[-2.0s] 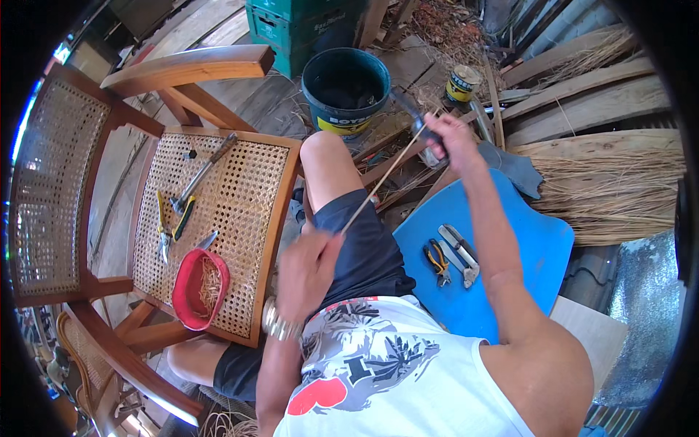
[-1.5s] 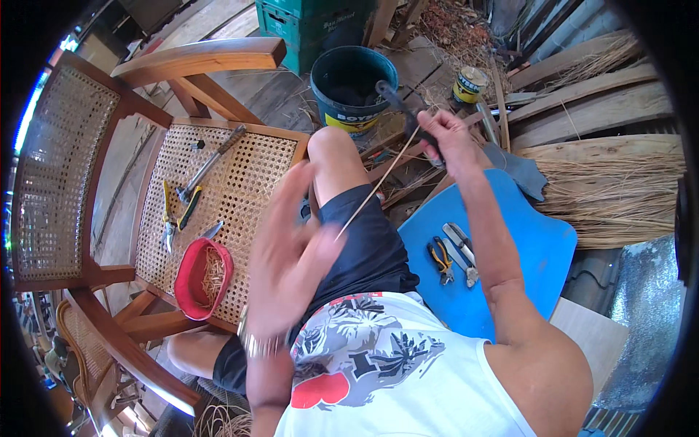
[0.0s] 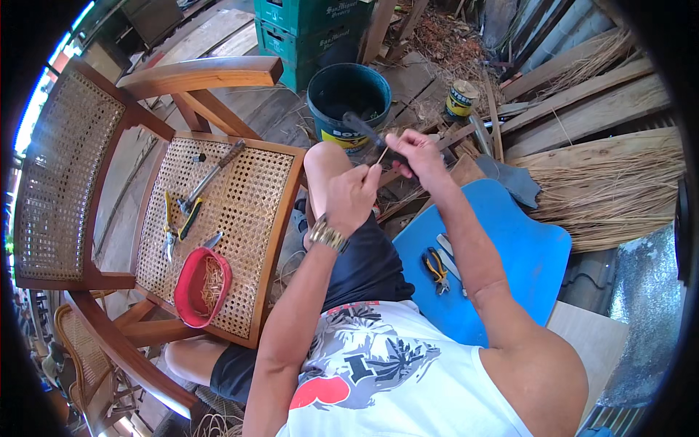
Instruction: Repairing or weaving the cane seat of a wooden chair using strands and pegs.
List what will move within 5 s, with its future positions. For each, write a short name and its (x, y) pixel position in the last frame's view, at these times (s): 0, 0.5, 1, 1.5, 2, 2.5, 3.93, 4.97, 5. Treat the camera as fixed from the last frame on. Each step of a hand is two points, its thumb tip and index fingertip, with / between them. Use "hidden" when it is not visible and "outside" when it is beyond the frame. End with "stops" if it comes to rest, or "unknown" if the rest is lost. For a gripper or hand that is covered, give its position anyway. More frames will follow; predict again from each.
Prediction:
long cane strand: (380, 160) (384, 177) (401, 147) (387, 192) (314, 173) (328, 180) (313, 225) (340, 221) (335, 216)
black spokeshave: (377, 140) (435, 106) (391, 139) (445, 122) (493, 184) (481, 223) stops
left hand: (380, 169)/(371, 184) (281, 297)/(256, 266) (407, 164)/(400, 172) (334, 271)/(322, 290) (277, 277)/(289, 281) (306, 230)/(310, 229) (259, 284)/(257, 284) (259, 309)/(267, 310) (258, 311)/(266, 311)
right hand: (392, 133)/(399, 147) (443, 100)/(450, 115) (402, 137)/(411, 151) (444, 104)/(447, 117) (493, 175)/(495, 185) (464, 171)/(467, 162) (396, 148)/(399, 146) (451, 76)/(460, 74) (454, 70)/(464, 68)

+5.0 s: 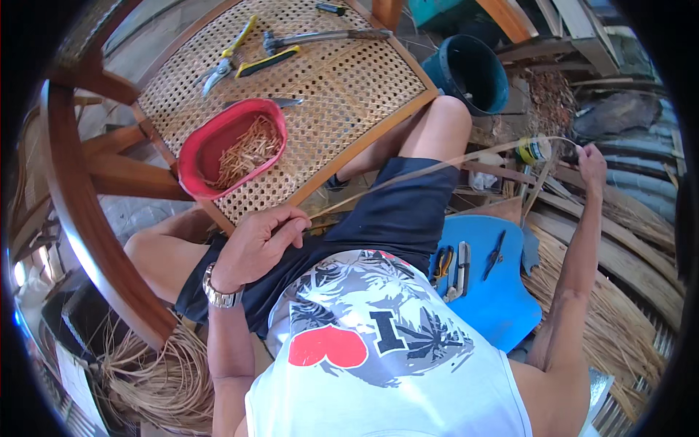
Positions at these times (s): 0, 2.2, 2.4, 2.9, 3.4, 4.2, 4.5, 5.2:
long cane strand: (426, 172) (235, 147) (212, 255) (271, 128) (423, 267) (391, 229) stops
right hand: (575, 147)/(580, 152) (554, 110)/(556, 104) (604, 91)/(590, 50) (540, 118)/(531, 115) (560, 243)/(565, 245) (575, 59)/(559, 43) outside (518, 2)/outside

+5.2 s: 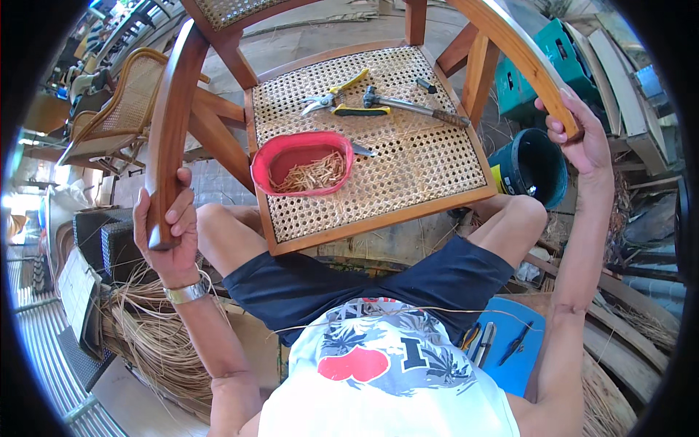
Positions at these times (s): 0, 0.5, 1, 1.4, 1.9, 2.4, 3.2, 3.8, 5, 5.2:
yellow-handled pruning shears: (340, 101) (340, 101) (340, 101) (340, 101) (340, 101) (340, 101) (340, 101) (340, 101) (393, 72) (509, 175)
black and yellow awl: (426, 85) (426, 85) (426, 85) (426, 85) (426, 85) (424, 85) (431, 120) (401, 111) (376, 128) (376, 128)
left hand: (140, 191)/(178, 160) (145, 185)/(183, 155) (141, 167)/(181, 144) (138, 173)/(177, 147) (185, 188)/(221, 163) (264, 164)/(264, 160) (261, 159)/(257, 152) (265, 165)/(260, 157) (262, 191)/(259, 182) (265, 170)/(263, 160)
right hand: (568, 95)/(546, 83) (566, 110)/(546, 97) (569, 96)/(545, 82) (570, 99)/(546, 82) (554, 134)/(522, 118) (426, 106)/(427, 82) (444, 120)/(443, 119) (399, 119)/(405, 101) (410, 102)/(408, 75) (524, 190)/(501, 167)

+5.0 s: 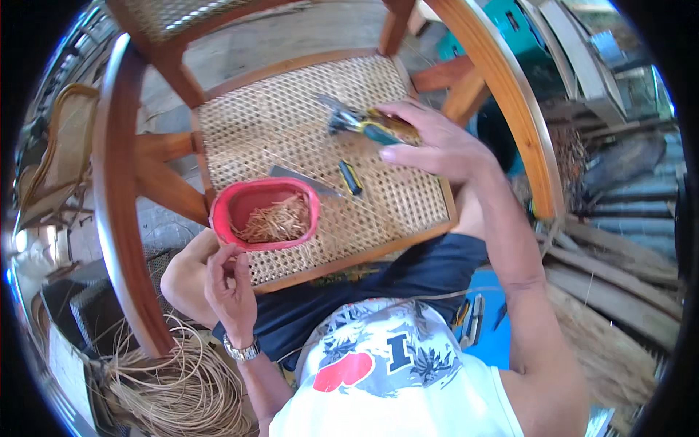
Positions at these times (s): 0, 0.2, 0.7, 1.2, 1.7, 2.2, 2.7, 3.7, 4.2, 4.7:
yellow-handled pruning shears: (369, 126) (481, 231) (504, 326) (492, 312) (503, 305) hidden hidden hidden hidden hidden
small cane peg: hidden hidden hidden hidden hidden hidden hidden (281, 208) (291, 235) (306, 243)
left hand: (242, 259)/(235, 249) (239, 237)/(234, 224) (284, 176)/(273, 152) (259, 198)/(245, 174) (245, 233)/(233, 215) (244, 264)/(235, 253) (238, 265)/(228, 256) (253, 260)/(239, 246) (303, 250)/(283, 215) (307, 253)/(294, 232)
right hand: (387, 158)/(383, 115) (494, 248)/(473, 213) (500, 324)/(513, 318) (489, 319)/(509, 309) (493, 253)/(495, 248) (311, 205)/(303, 199) (274, 215)/(271, 204) (285, 202)/(282, 204) (295, 235)/(277, 186) (304, 237)/(288, 199)

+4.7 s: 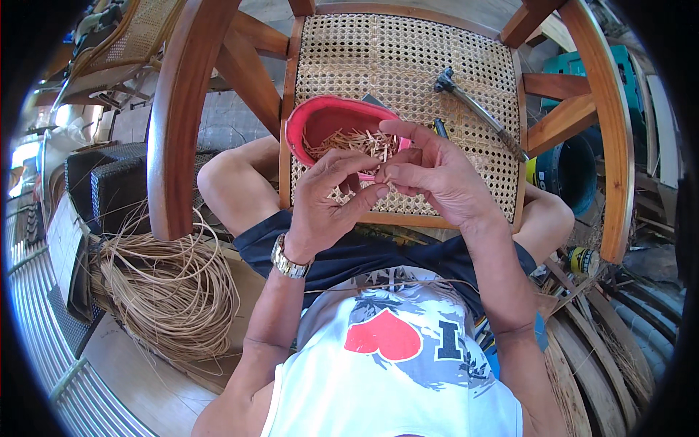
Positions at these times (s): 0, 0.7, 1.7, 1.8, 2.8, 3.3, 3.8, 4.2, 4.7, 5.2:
small cane peg: (384, 179) (368, 170) (368, 189) (366, 191) (407, 189) (406, 179) (396, 197) (400, 185) (407, 169) (444, 188)
left hand: (380, 191)/(378, 163) (371, 201)/(363, 155) (371, 216)/(371, 176) (372, 218)/(373, 173) (381, 215)/(387, 183) (403, 214)/(405, 180) (394, 204)/(400, 186) (381, 201)/(387, 192) (399, 181)/(399, 171) (432, 196)/(434, 186)
right hand: (390, 170)/(382, 129) (381, 177)/(377, 163) (393, 175)/(375, 152) (397, 170)/(376, 152) (409, 198)/(406, 172) (406, 194)/(402, 167) (406, 197)/(403, 171) (400, 194)/(399, 175) (414, 184)/(411, 172) (452, 198)/(451, 191)

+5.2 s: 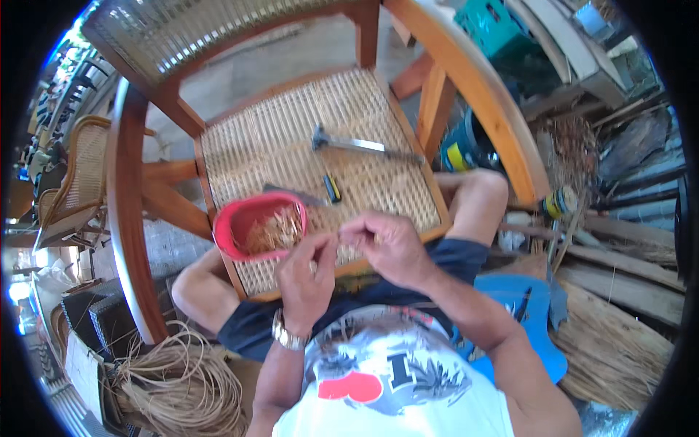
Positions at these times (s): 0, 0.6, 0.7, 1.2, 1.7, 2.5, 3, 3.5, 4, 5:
long cane strand: (393, 317) (393, 317) (393, 317) (423, 308) (382, 249) (317, 82) (335, 60) (395, 70) (358, 56) (371, 60)
small cane peg: (337, 233) (413, 228) (425, 235) (481, 239) (440, 236) hidden hidden hidden hidden hidden
left hand: (332, 244)/(330, 236) (407, 238)/(405, 228) (418, 247)/(414, 232) (433, 313)/(422, 314) (391, 262)/(395, 241) (309, 66)/(314, 74) (337, 61)/(331, 61) (394, 64)/(390, 67) (362, 55)/(359, 56) (372, 56)/(370, 57)
right hand: (346, 238)/(344, 233) (419, 235)/(414, 226) (432, 239)/(427, 229) (485, 240)/(480, 231) (449, 243)/(443, 234) (468, 250)/(464, 240) (403, 180)/(399, 173) (475, 259)/(475, 253) (541, 133)/(538, 124) (435, 104)/(428, 91)

